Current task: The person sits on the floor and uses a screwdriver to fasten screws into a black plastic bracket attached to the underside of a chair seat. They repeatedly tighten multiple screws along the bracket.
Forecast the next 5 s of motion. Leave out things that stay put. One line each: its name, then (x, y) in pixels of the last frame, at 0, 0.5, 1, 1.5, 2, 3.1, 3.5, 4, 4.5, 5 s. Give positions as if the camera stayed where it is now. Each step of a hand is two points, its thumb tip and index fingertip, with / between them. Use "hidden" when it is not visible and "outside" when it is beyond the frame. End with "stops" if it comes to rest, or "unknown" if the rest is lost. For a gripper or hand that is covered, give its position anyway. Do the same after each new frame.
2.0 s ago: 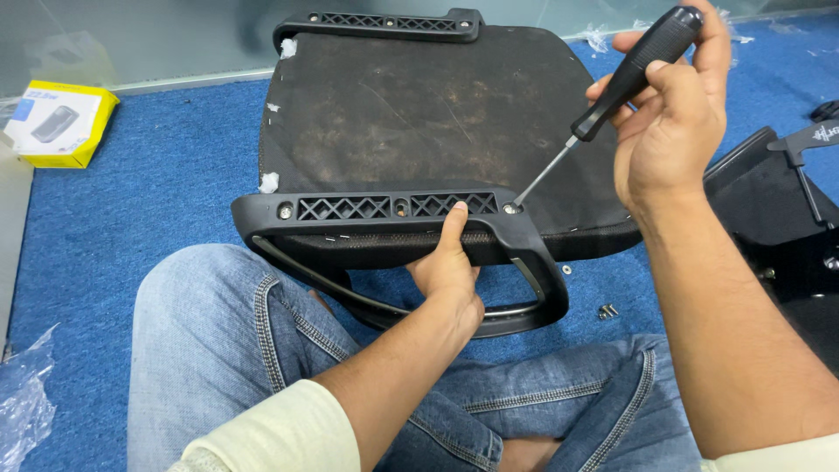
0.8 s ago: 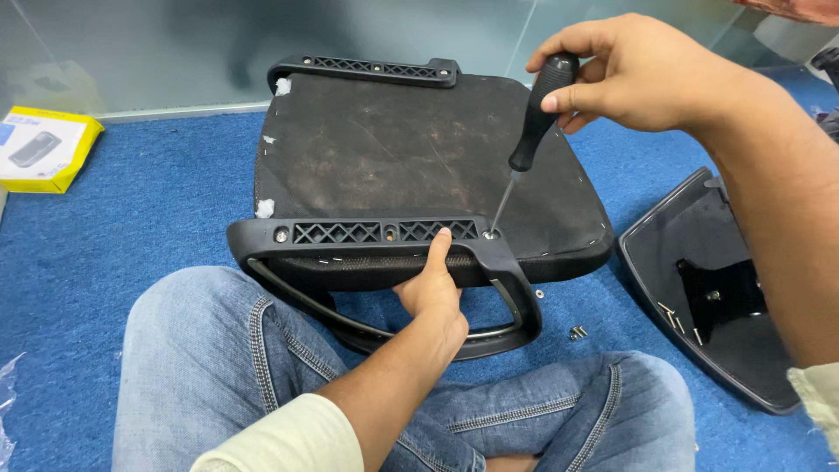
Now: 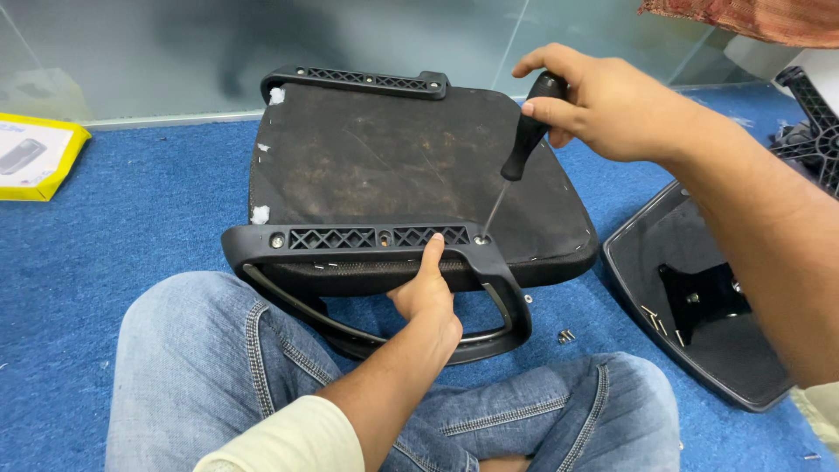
black-handled screwdriver: (519, 153) (530, 156) (534, 157) (540, 161) (541, 165) (543, 166) (540, 163) (538, 159) (542, 160) (525, 161)
right hand: (528, 110)/(525, 87) (542, 108)/(538, 88) (552, 108)/(550, 92) (559, 108)/(558, 101) (561, 117)/(556, 110) (551, 109)/(577, 114) (560, 144)/(547, 115) (545, 118)/(555, 99) (551, 106)/(576, 109) (526, 111)/(553, 114)

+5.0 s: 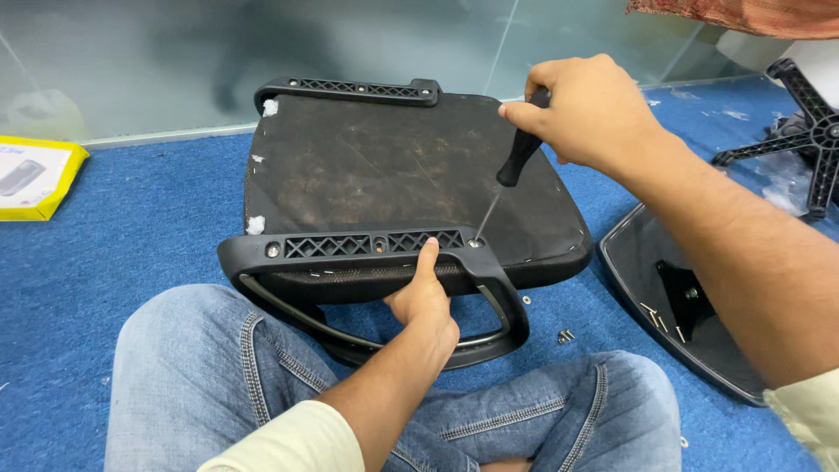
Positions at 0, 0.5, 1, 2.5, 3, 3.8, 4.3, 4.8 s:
black-handled screwdriver: (515, 163) (519, 159) (526, 164) (535, 165) (534, 167) (525, 163) (532, 165) (534, 167)
right hand: (514, 113)/(541, 115) (531, 120)/(536, 108) (543, 143)/(526, 114) (541, 112)/(573, 125) (545, 117)/(567, 122) (539, 129)/(549, 109) (539, 116)/(572, 116) (539, 123)/(570, 121)

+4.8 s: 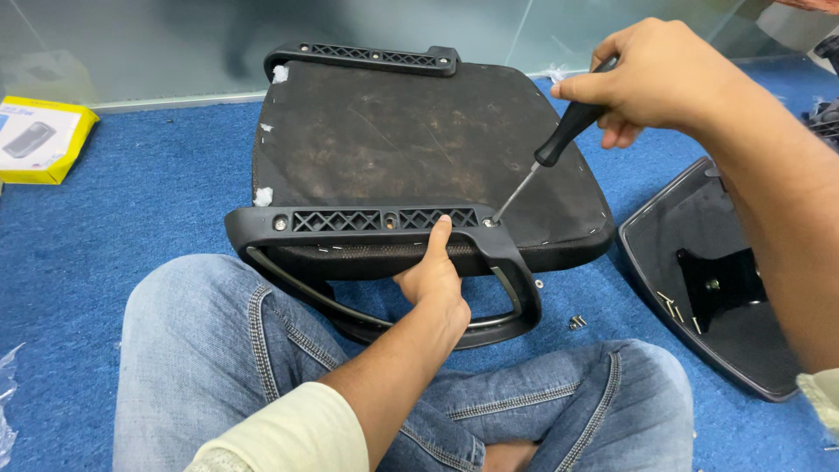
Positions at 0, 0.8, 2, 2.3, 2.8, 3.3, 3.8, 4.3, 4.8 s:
right hand: (565, 96)/(597, 94) (565, 89)/(596, 84) (568, 91)/(594, 80) (569, 104)/(579, 97) (559, 108)/(563, 93) (566, 109)/(565, 84) (563, 89)/(600, 99) stops

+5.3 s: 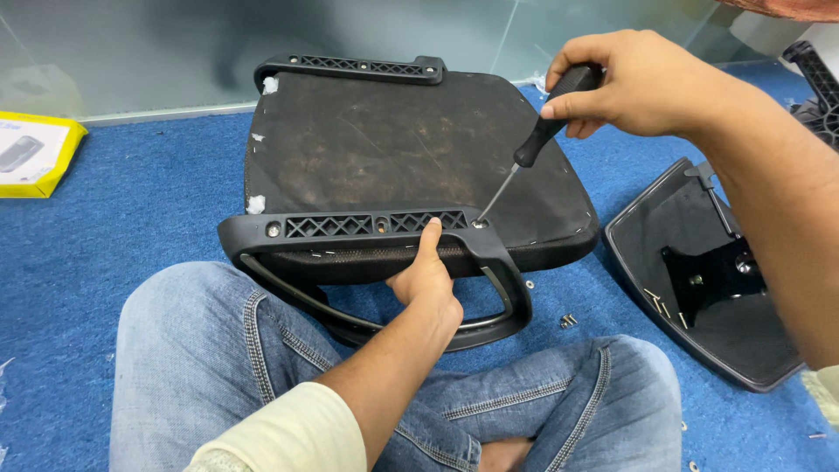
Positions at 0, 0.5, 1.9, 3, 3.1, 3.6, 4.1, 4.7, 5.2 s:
right hand: (550, 111)/(559, 95) (552, 114)/(560, 97) (548, 113)/(554, 99) (541, 128)/(555, 94) (553, 127)/(552, 89) (540, 108)/(566, 93) (547, 104)/(580, 107) (541, 96)/(573, 83) (547, 107)/(553, 94)

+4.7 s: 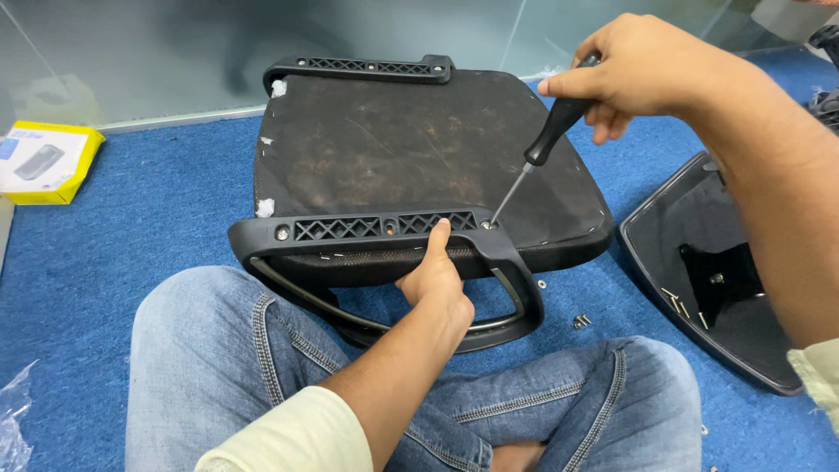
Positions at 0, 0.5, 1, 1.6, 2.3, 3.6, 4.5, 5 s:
black-handled screwdriver: (545, 140) (545, 137) (540, 138) (537, 141) (545, 146) (556, 153) (557, 157) (554, 149)
right hand: (551, 91)/(584, 77) (557, 102)/(563, 88) (554, 120)/(555, 74) (546, 119)/(552, 91) (557, 128)/(557, 90) (569, 134)/(591, 119) (570, 147)/(608, 126) (574, 142)/(581, 110)

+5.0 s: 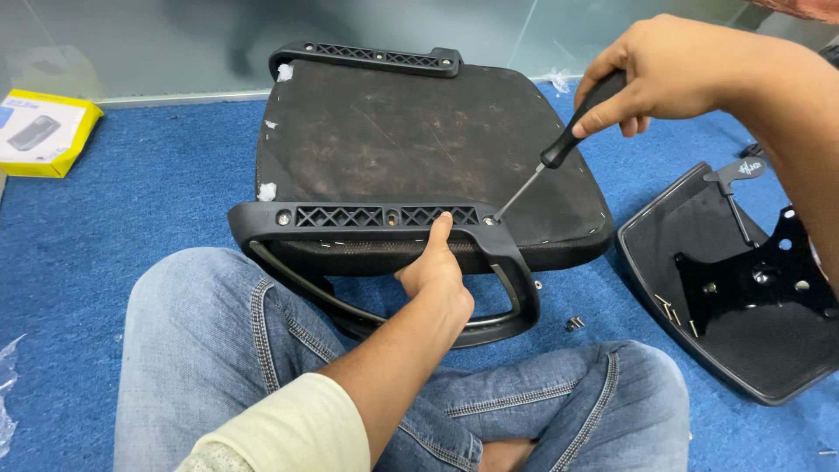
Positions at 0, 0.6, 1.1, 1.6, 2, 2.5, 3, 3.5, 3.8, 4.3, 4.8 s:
right hand: (584, 139)/(592, 107) (582, 135)/(582, 106) (573, 144)/(584, 94) (561, 121)/(614, 122) (585, 133)/(595, 106) (576, 145)/(595, 111) (565, 122)/(608, 110) (583, 128)/(590, 93) (566, 121)/(620, 116) (561, 134)/(595, 119) (574, 142)/(582, 120)

